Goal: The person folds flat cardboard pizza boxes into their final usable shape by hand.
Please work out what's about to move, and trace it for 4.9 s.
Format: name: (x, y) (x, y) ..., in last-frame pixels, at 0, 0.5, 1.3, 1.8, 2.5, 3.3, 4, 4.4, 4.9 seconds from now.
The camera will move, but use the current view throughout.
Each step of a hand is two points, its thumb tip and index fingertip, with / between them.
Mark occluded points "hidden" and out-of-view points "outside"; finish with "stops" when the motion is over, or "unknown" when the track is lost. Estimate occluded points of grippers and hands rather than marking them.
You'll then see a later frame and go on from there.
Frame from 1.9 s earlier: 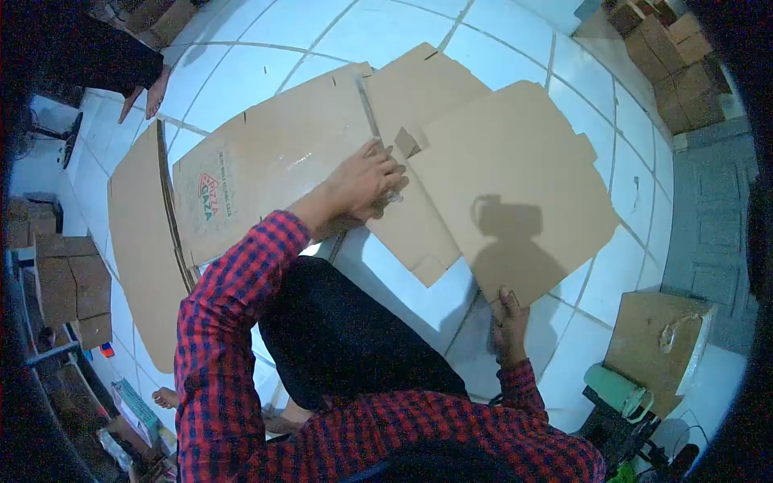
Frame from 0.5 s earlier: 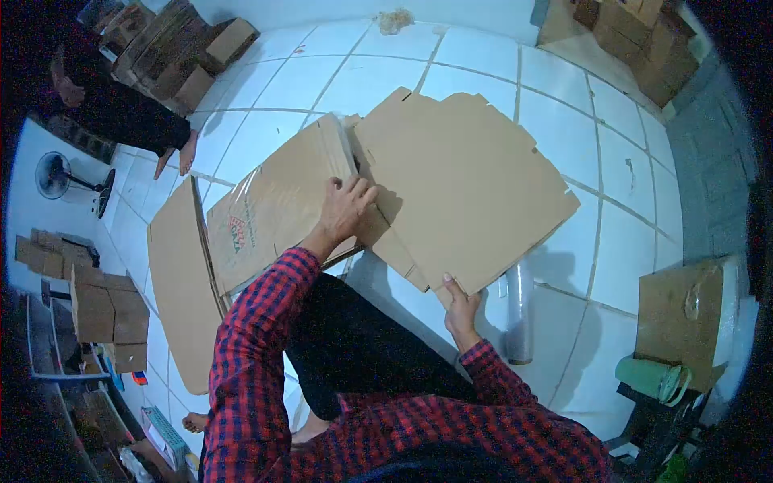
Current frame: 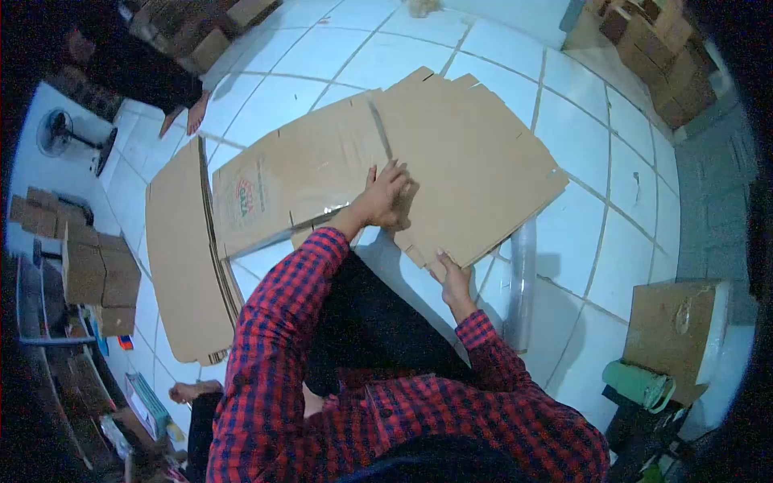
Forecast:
flat brown cardboard pizza box blank: (473, 175) (463, 144) stops
flat brown cardboard pizza box blank: (181, 248) (181, 248) (188, 277) (182, 275) (272, 291) (119, 194) (259, 274) (300, 287) (219, 235)
left hand: (394, 212)/(408, 177) (196, 331)/(185, 332) (188, 351)/(182, 357) (182, 359)/(179, 363) (203, 339)/(187, 324) (135, 303)/(135, 300) (171, 336)/(166, 326) (245, 341)/(239, 329) (227, 316)/(225, 313)
right hand: (438, 251)/(446, 245) (456, 269)/(489, 269) (212, 316)/(222, 295) (217, 312)/(218, 308) (320, 285)/(314, 279) (101, 152)/(113, 118) (228, 203)/(220, 191) (303, 232)/(288, 230) (279, 227)/(285, 211)

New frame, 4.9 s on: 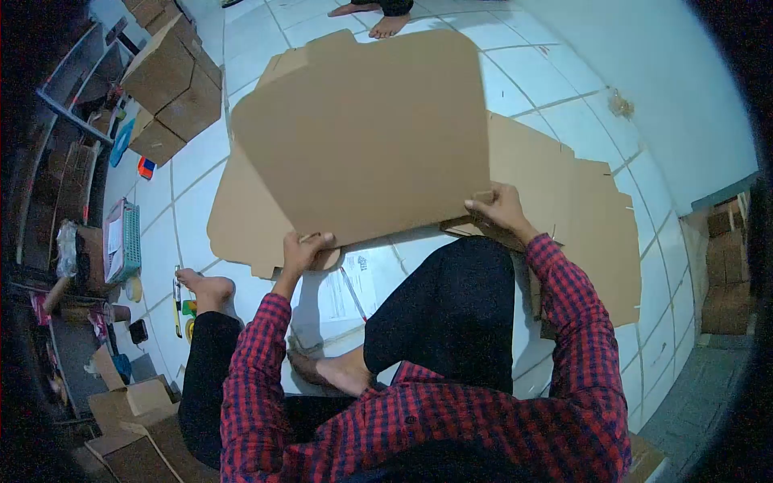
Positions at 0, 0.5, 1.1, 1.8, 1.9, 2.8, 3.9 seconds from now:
flat brown cardboard pizza box blank: (368, 151) (371, 127) (354, 136) (359, 141) (363, 151) (607, 229) (612, 290)
left hand: (328, 238)/(321, 231) (327, 189)/(294, 183) (315, 177)/(299, 175) (299, 198)/(299, 196) (296, 205)/(295, 202) (517, 172)/(507, 144) (557, 241)/(567, 234)
right hand: (469, 203)/(476, 192) (458, 182)/(480, 177) (422, 155)/(422, 128) (449, 164)/(448, 132) (455, 178)/(458, 142) (589, 324)/(598, 302) (556, 343)/(568, 339)

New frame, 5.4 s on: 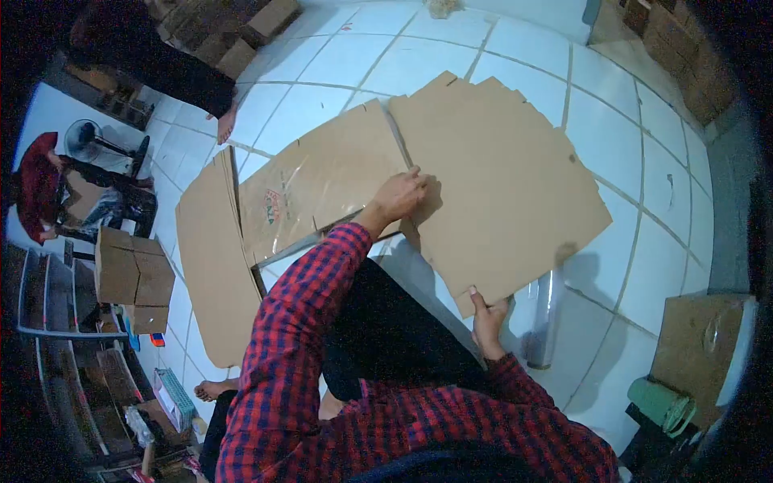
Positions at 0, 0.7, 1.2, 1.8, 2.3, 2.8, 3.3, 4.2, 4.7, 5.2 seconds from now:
flat brown cardboard pizza box blank: (507, 199) (399, 223) stops
flat brown cardboard pizza box blank: (211, 260) (211, 260) (220, 284) (218, 282) (218, 286) (220, 286) (216, 288) (284, 307) (333, 267) (320, 266)
left hand: (415, 196)/(418, 190) (235, 311)/(225, 308) (220, 353)/(212, 359) (224, 362)/(220, 370) (226, 362)/(220, 365) (227, 363)/(228, 370) (223, 367)/(225, 372) (228, 355)/(207, 344) (248, 324)/(243, 312) (270, 323)/(266, 310)
right hand: (472, 292)/(485, 281) (503, 294)/(535, 285) (254, 325)/(258, 310) (256, 317)/(255, 298) (264, 327)/(263, 308) (257, 323)/(259, 307) (252, 331)/(253, 311) (335, 282)/(321, 284) (329, 191)/(324, 175) (319, 213)/(309, 209)

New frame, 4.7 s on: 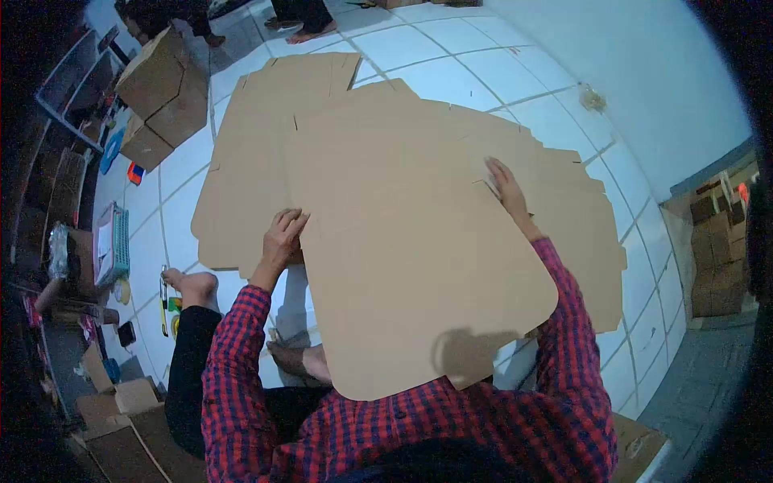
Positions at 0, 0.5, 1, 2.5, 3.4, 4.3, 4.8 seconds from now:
flat brown cardboard pizza box blank: (411, 229) (400, 218) (344, 126) (347, 163) (379, 167) (568, 226) (582, 258)
left hand: (298, 227)/(306, 212) (325, 242)/(333, 227) (320, 213)/(304, 207) (300, 244)/(316, 208) (302, 226)/(274, 213) (519, 124)/(486, 125) (568, 193)/(546, 179)
right hand: (494, 175)/(493, 159) (466, 183)/(456, 171) (430, 154)/(450, 159) (447, 186)/(447, 158) (436, 193)/(451, 178) (538, 317)/(553, 301) (519, 346)/(518, 361)

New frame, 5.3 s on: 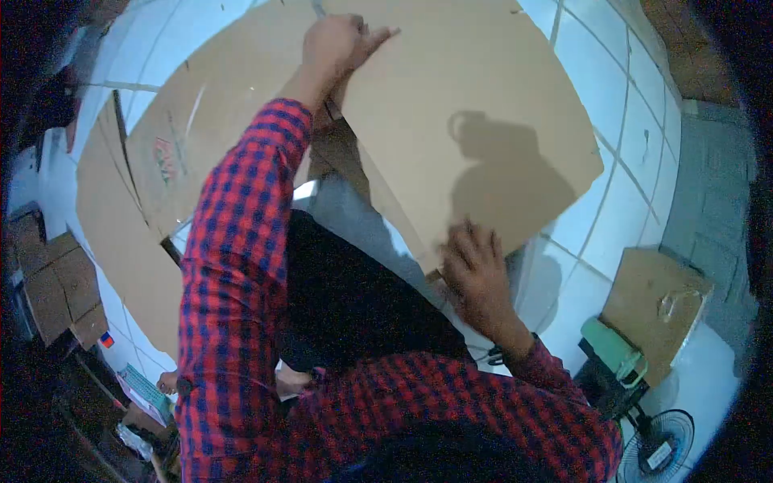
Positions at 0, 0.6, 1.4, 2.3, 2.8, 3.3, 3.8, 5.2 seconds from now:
flat brown cardboard pizza box blank: (465, 127) (458, 112) (473, 124) (466, 123) (462, 189) (361, 167) stops
flat brown cardboard pizza box blank: (121, 229) (121, 229) (121, 229) (121, 229) (121, 229) (121, 229) (121, 229) (225, 350)
plastic-wrapped bundle of printed pizza boxes: (205, 121) (205, 121) (205, 121) (213, 118) (212, 139) (174, 175) stops
left hand: (395, 31)/(358, 38) (406, 31)/(370, 41) (330, 124)/(342, 72) (317, 131)/(320, 103) (264, 194)/(248, 160) (246, 304)/(249, 295) (176, 331)/(167, 328) (220, 450)/(210, 437)
right hand: (443, 279)/(439, 245) (417, 223)/(398, 169) (362, 129)/(351, 59) (357, 107)/(359, 68) (428, 291)/(434, 239) (438, 259)/(442, 235) (441, 236)/(446, 227) (191, 312)/(173, 312)

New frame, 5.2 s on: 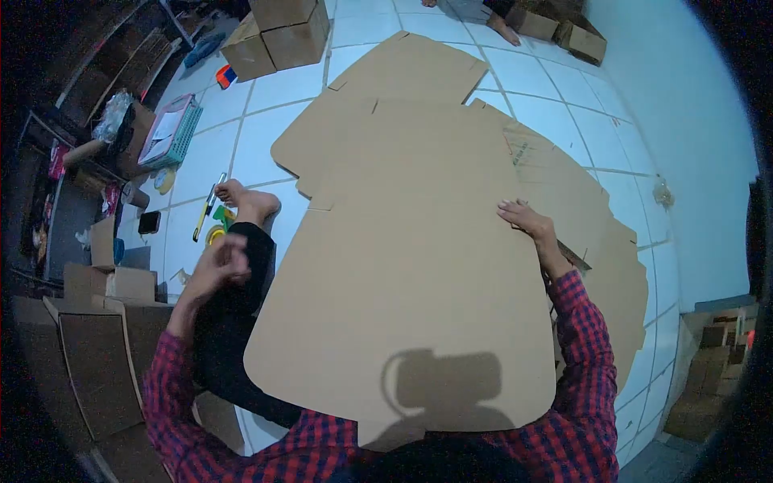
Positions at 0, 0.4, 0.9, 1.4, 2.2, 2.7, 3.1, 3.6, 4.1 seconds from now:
flat brown cardboard pizza box blank: (411, 254) (420, 250) (437, 145) (429, 126) (499, 215) (514, 128) (449, 112) outside (412, 181)
left hand: (243, 267)/(242, 247) (355, 200)/(361, 187) (376, 203)/(368, 201) (376, 191)/(369, 180) (518, 280)/(531, 250) (413, 44)/(391, 20) (326, 19)/(332, 31) outside (324, 137)/(332, 129)
right hand: (510, 229)/(501, 211) (517, 240)/(513, 221) (507, 215)/(509, 210) (497, 194)/(502, 189) (539, 278)/(550, 262) (634, 222)/(633, 205) (613, 135)/(609, 118) outside (492, 165)/(486, 155)

